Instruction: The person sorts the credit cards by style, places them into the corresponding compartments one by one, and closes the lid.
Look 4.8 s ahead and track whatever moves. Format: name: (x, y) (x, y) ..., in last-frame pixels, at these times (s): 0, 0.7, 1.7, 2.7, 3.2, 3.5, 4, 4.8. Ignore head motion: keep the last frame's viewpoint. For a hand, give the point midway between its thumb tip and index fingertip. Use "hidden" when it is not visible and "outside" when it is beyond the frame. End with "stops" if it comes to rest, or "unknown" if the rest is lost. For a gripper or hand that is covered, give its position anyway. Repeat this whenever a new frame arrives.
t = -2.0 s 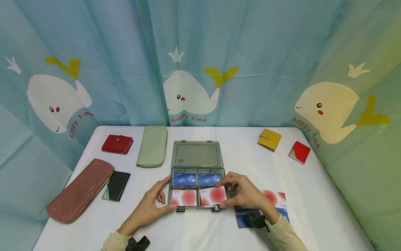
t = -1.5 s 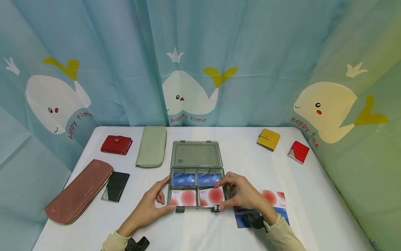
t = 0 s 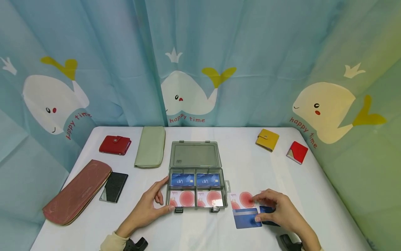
pink card with red circles: (242, 200) (242, 201) (243, 201) (246, 197) (243, 184) (235, 178) (206, 185) (183, 192)
right hand: (260, 208) (257, 198) (255, 199) (261, 192) (260, 182) (252, 180) (223, 183) (200, 192)

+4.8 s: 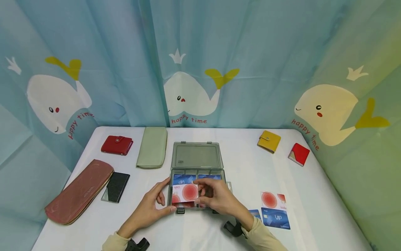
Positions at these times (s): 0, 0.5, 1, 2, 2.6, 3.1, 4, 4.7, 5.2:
right hand: (202, 193) (203, 196) (199, 198) (228, 188) (284, 188) (288, 200) stops

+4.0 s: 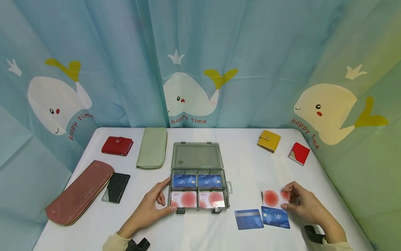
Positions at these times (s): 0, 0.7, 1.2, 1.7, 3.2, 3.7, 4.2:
pink card with red circles: (276, 199) (273, 198) (272, 199) (267, 189) (215, 196) (212, 197) (212, 199)
right hand: (290, 200) (287, 200) (287, 200) (283, 192) (230, 198) (226, 199) (226, 200)

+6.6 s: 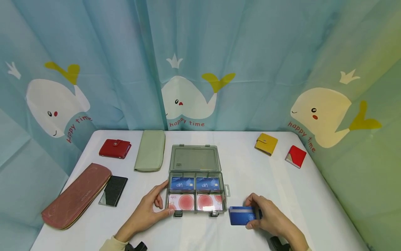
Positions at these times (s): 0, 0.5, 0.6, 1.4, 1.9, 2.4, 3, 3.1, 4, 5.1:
blue card with stripe: (242, 215) (242, 217) (242, 217) (242, 209) (233, 185) (214, 179) (199, 175) (197, 177) (186, 180) (182, 183)
right hand: (253, 217) (251, 220) (252, 219) (254, 205) (248, 184) (229, 179) (213, 177) (211, 178) (198, 180) (227, 183)

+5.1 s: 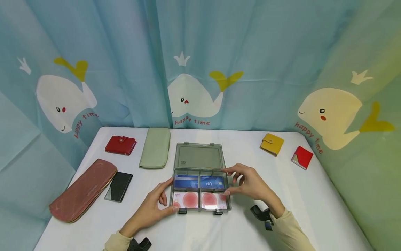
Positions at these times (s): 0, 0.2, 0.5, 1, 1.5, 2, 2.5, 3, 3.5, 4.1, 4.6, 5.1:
blue VIP card: (279, 223) (279, 223) (279, 223) (279, 223) (280, 222) (279, 223) (279, 223) (278, 222) (267, 208) (233, 180) (216, 178) (210, 179)
right hand: (231, 182) (248, 190) (270, 202) (291, 213) (291, 221) (293, 225) (292, 227) (290, 226) (280, 211) (247, 183) (229, 180) (223, 180)

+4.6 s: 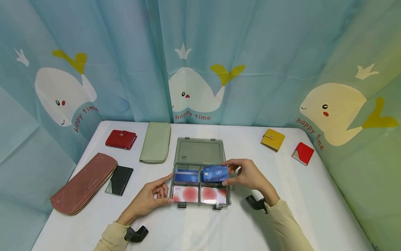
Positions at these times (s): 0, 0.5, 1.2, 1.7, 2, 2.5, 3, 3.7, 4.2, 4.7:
translucent grey lidded card box: (200, 172) (200, 172) (200, 172) (200, 172) (200, 172) (200, 170) (201, 176) (201, 183) stops
right hand: (230, 175) (224, 176) (223, 172) (232, 146) (231, 150) (235, 146) (238, 148) (221, 178) (227, 183) (233, 192)

